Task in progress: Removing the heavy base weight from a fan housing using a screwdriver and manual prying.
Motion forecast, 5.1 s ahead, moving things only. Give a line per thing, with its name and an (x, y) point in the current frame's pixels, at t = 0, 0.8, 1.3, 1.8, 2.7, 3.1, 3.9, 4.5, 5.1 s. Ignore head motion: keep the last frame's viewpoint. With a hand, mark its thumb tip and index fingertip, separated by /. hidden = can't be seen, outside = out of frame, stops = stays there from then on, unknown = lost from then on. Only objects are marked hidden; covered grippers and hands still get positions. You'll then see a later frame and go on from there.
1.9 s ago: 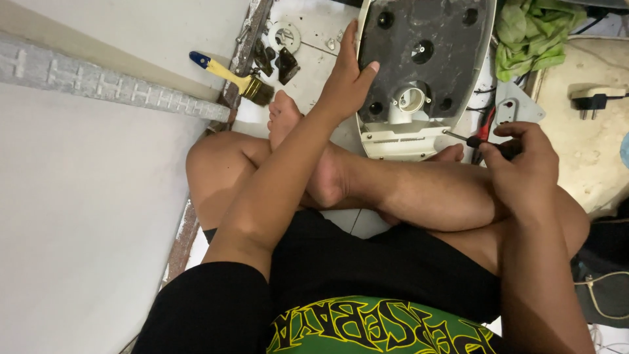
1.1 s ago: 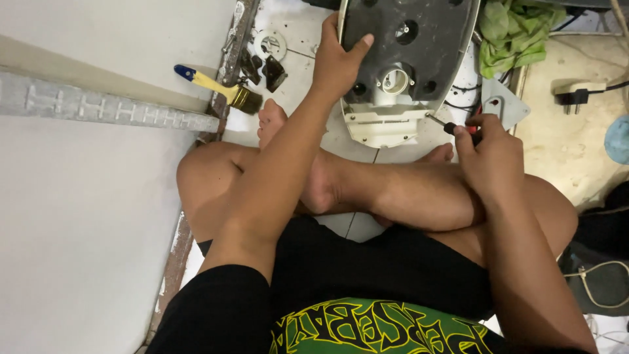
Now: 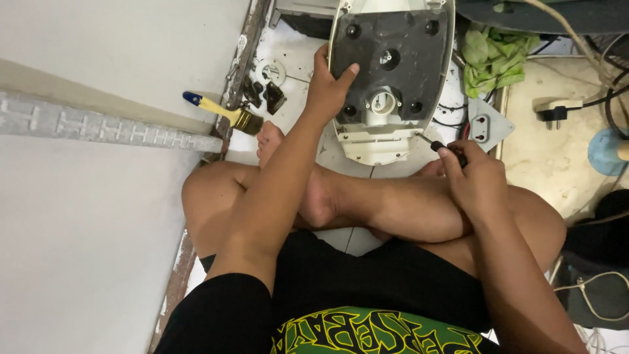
black-handled screwdriver: (440, 148) (441, 154) (442, 152) (372, 159) (361, 158) (350, 157) (347, 152) (354, 152) (348, 151)
right hand: (445, 155)/(456, 147) (442, 168)/(453, 149) (456, 158)/(447, 153) (380, 170)/(380, 154) (367, 172)/(369, 154) (351, 179)/(349, 151) (345, 169)/(349, 155) (351, 161)/(366, 150) (350, 165)/(350, 153)

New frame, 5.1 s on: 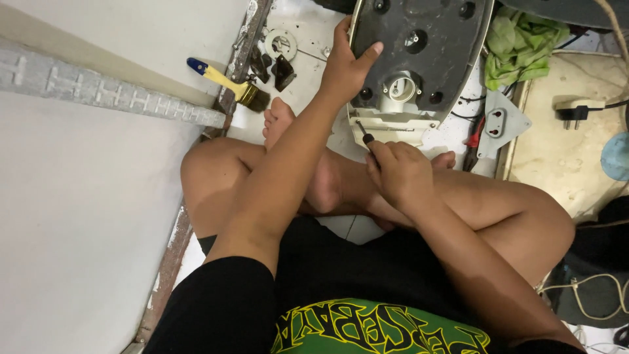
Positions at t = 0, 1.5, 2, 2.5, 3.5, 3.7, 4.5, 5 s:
black-handled screwdriver: (370, 141) (367, 141) (371, 139) (377, 140) (394, 149) (391, 150) (383, 155) (371, 163)
right hand: (370, 156)/(372, 143) (361, 162)/(367, 145) (377, 155)/(376, 140) (384, 151)/(387, 141) (404, 155)/(407, 147) (401, 155)/(404, 147) (387, 162)/(394, 157) (363, 183)/(378, 174)

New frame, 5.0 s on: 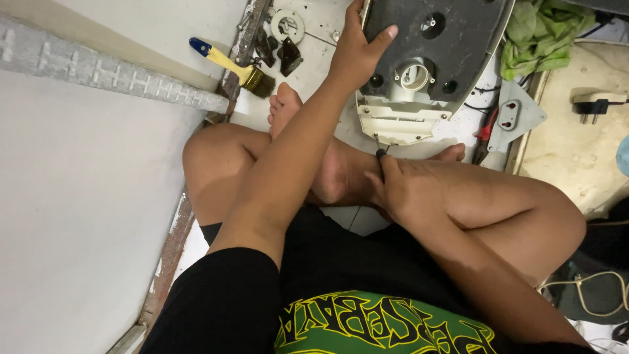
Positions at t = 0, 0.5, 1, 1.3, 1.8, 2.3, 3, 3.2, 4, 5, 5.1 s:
black-handled screwdriver: (381, 156) (380, 155) (379, 157) (383, 151) (382, 153) (380, 156) (380, 154) (382, 151) (389, 151) (435, 150) (430, 151)
right hand: (372, 176)/(387, 168) (376, 184)/(378, 166) (371, 193)/(370, 161) (383, 180)/(386, 156) (375, 179)/(384, 167) (369, 179)/(387, 161) (372, 182)/(381, 171) (383, 182)/(383, 153) (391, 172)/(393, 154) (440, 162)/(447, 147) (430, 163)/(437, 147)

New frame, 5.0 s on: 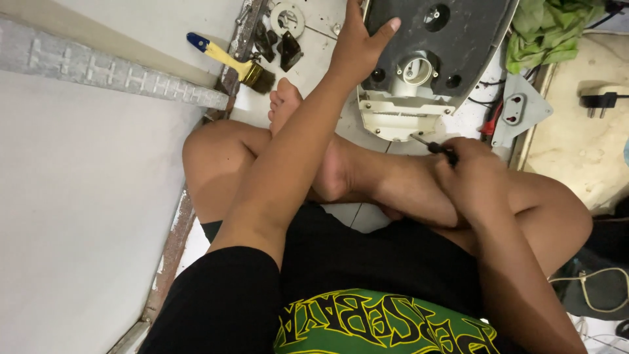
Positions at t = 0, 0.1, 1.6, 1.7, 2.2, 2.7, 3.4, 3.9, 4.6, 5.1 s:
black-handled screwdriver: (436, 148) (432, 149) (448, 149) (447, 148) (435, 147) (438, 146) (440, 161) (441, 152) stops
right hand: (442, 161)/(448, 145) (432, 161)/(438, 146) (453, 156)/(457, 145) (451, 156)/(454, 147) (444, 162)/(439, 149) (450, 162)/(443, 146) (440, 184)/(470, 179) (450, 174)/(455, 156) (447, 160)/(457, 143) (447, 163)/(457, 140)

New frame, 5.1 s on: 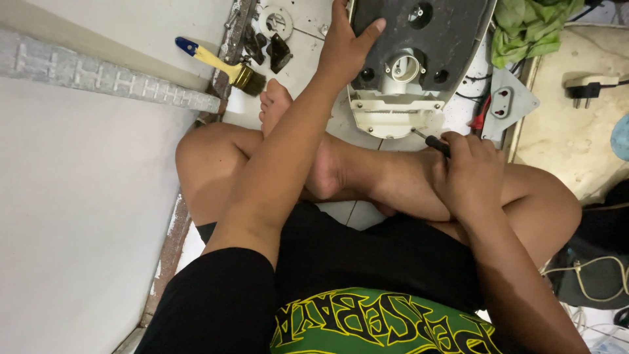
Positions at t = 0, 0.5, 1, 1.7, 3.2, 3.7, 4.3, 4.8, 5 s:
black-handled screwdriver: (434, 143) (436, 143) (438, 144) (444, 145) (476, 114) (490, 108) stops
left hand: (379, 27)/outside (378, 28)/outside (379, 27)/outside (378, 26)/outside (360, 98)/(358, 97) (407, 106)/(421, 91) (443, 106)/(442, 106) stops
right hand: (439, 158)/(447, 134) (438, 155)/(449, 132) (443, 156)/(452, 134) (448, 156)/(447, 142) (491, 127)/(491, 119) (506, 122)/(505, 113) stops

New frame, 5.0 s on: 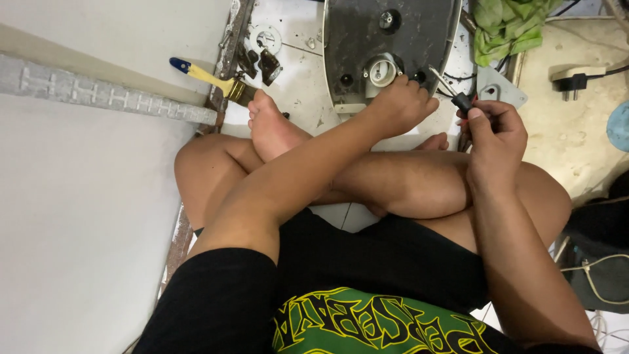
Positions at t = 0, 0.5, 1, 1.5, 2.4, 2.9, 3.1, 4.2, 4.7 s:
white fan housing with dark base weight: (389, 22) (389, 22) (389, 22) (389, 22) (387, 22) (380, 20) (369, 21) (350, 46) (350, 46)
left hand: (425, 107)/(421, 104) (420, 102)/(414, 104) (358, 86)/(371, 74) (362, 127)/(354, 130) (355, 127)/(349, 133) (363, 133)/(350, 135) (369, 98)/(372, 111) (359, 91)/(367, 83) (349, 97)/(336, 40)

